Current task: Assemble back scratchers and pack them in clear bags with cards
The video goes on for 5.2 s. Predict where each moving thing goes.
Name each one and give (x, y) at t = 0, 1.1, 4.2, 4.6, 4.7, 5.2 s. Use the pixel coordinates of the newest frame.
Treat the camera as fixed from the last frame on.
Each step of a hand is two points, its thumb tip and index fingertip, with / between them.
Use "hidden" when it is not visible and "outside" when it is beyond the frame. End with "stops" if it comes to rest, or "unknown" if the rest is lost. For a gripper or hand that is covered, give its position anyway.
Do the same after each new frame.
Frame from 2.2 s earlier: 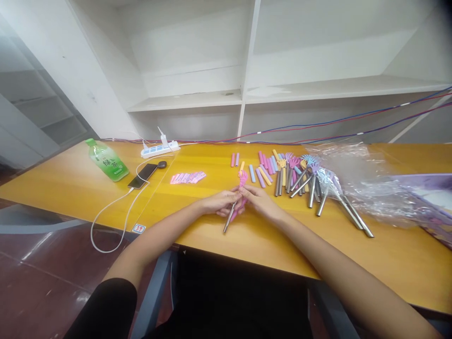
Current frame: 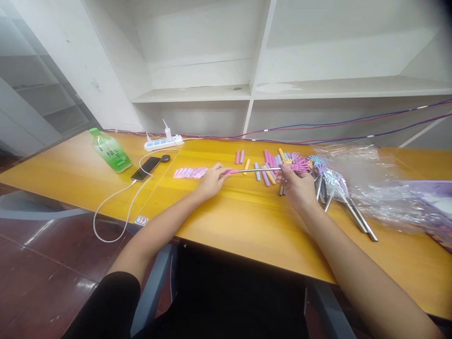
telescopic metal back scratcher with pink claw: (263, 169) (262, 174) (256, 183) stops
pink handle sleeve: (228, 172) (227, 177) (234, 183) stops
left hand: (230, 174)/(235, 170) (231, 177)/(235, 175) (237, 185)/(240, 183) stops
right hand: (282, 165)/(280, 168) (275, 171)/(287, 168) (268, 177)/(266, 183) stops

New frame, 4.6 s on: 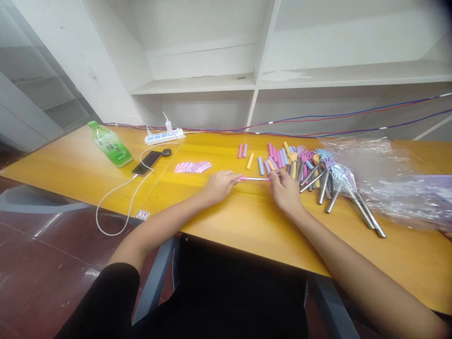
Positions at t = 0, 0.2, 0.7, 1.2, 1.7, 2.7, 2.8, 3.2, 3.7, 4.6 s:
telescopic metal back scratcher with pink claw: (258, 179) (258, 179) (258, 180) (253, 174) (248, 173) (262, 191) (262, 191) (271, 193) (275, 194) (246, 192)
pink handle sleeve: (237, 179) (237, 179) (237, 180) (233, 175) hidden hidden hidden (176, 182) (179, 184) hidden
left hand: (240, 180)/(244, 178) (240, 181)/(244, 178) (241, 182)/(244, 179) (239, 176)/(240, 174) (240, 177)/(234, 176) (184, 184)/(178, 185) (185, 184)/(178, 185) (188, 188)/(181, 183) (187, 186)/(181, 186) (238, 195)/(229, 193)
right hand: (271, 172)/(268, 178) (270, 172)/(268, 178) (270, 173)/(267, 179) (264, 173)/(264, 172) (256, 176)/(258, 176) unknown

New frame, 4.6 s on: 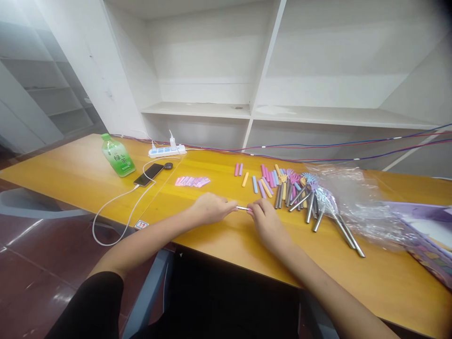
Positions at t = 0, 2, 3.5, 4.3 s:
telescopic metal back scratcher with pink claw: (243, 208) (264, 200) (248, 193) (241, 198)
left hand: (236, 210)/(227, 208) (185, 185)/(187, 184) (239, 193)/(235, 195) (238, 200)/(232, 201)
right hand: (250, 212)/(246, 211) (369, 224)/(359, 222) (262, 197)/(258, 199) (245, 200)/(245, 204)

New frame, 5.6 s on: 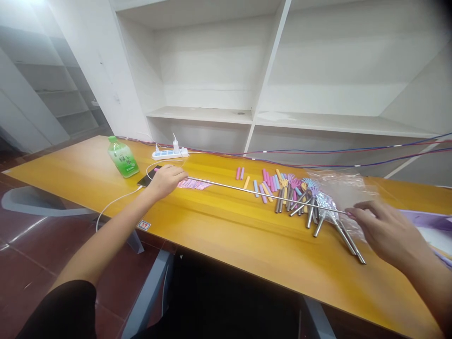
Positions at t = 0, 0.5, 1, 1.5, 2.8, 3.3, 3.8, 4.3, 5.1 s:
telescopic metal back scratcher with pink claw: (260, 194) (259, 200) (261, 202) (260, 202) (237, 205) (236, 197) (230, 196) (230, 201) (228, 213)
pink handle sleeve: (164, 172) (156, 174) (157, 177) (169, 185) (214, 205) (225, 209) (237, 214) (229, 220) (221, 224)
clear plastic packaging bag: hidden hidden hidden hidden hidden hidden hidden (331, 199) (219, 183)
left hand: (184, 177)/(187, 180) (180, 180)/(184, 181) (183, 184)/(184, 183) (193, 190)/(196, 190) (240, 208)/(239, 207) (240, 200)/(240, 204) (233, 189)/(230, 196) (234, 189)/(231, 197) (239, 198)/(240, 192)

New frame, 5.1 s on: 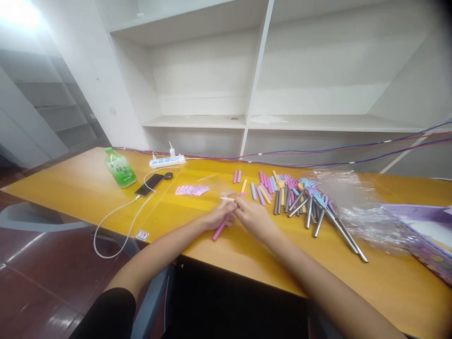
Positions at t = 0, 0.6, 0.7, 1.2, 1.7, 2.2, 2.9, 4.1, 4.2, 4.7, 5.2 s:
telescopic metal back scratcher with pink claw: (226, 218) (220, 202) (221, 204) (239, 194) (241, 197) (244, 196) (246, 198) (235, 199) (235, 200) (228, 198) (225, 192)
pink handle sleeve: (220, 230) (219, 222) (221, 223) (253, 200) (255, 202) (259, 202) (260, 203) (247, 208) (247, 208) (241, 207) (238, 201)
clear plastic packaging bag: (216, 188) (197, 212) (197, 211) (194, 209) (196, 206) (197, 205) (201, 209) (210, 203) (206, 201) (209, 183) (211, 184)
right hand: (236, 207)/(231, 209) (221, 222)/(222, 213) (219, 224)/(221, 214) (246, 199)/(251, 210) (250, 201)/(255, 211) (253, 200)/(254, 209) (252, 201)/(252, 209) (242, 207)/(244, 194) (242, 207)/(244, 194) (242, 210)/(241, 194) (244, 208)/(244, 206)

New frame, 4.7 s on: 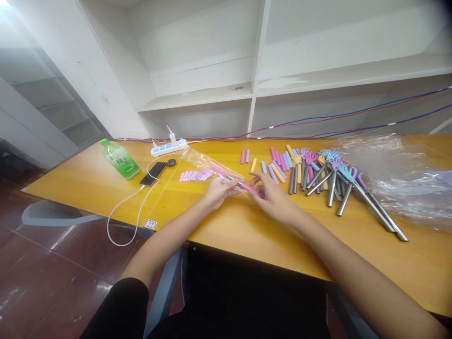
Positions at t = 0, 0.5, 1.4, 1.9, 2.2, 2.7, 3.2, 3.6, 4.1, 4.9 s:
telescopic metal back scratcher with pink claw: (234, 181) (230, 175) (227, 175) (229, 174) (223, 170) (225, 171) (232, 170) stops
pink handle sleeve: (249, 189) (245, 183) (239, 185) (239, 186) (234, 182) (235, 184) (239, 186) stops
clear plastic packaging bag: (212, 167) (213, 168) (218, 168) (223, 168) (218, 165) (222, 167) (229, 163) (230, 163) (227, 162) (227, 167)
left hand: (239, 180)/(240, 179) (232, 176)/(231, 172) (244, 188)/(245, 189) (244, 186)/(246, 192) (241, 182)/(242, 187) (243, 185)/(242, 190) (247, 193)/(245, 199) (251, 206)/(249, 202) (248, 207)/(251, 198) (248, 200)/(249, 197)
right hand: (250, 192)/(248, 175) (253, 190)/(252, 188) (251, 195)/(247, 192) (248, 196)/(248, 194) (255, 189)/(255, 192) (251, 201)/(250, 195) (247, 198)/(248, 198) (246, 197)/(250, 196) (245, 194)/(249, 188) (246, 189)/(248, 189)

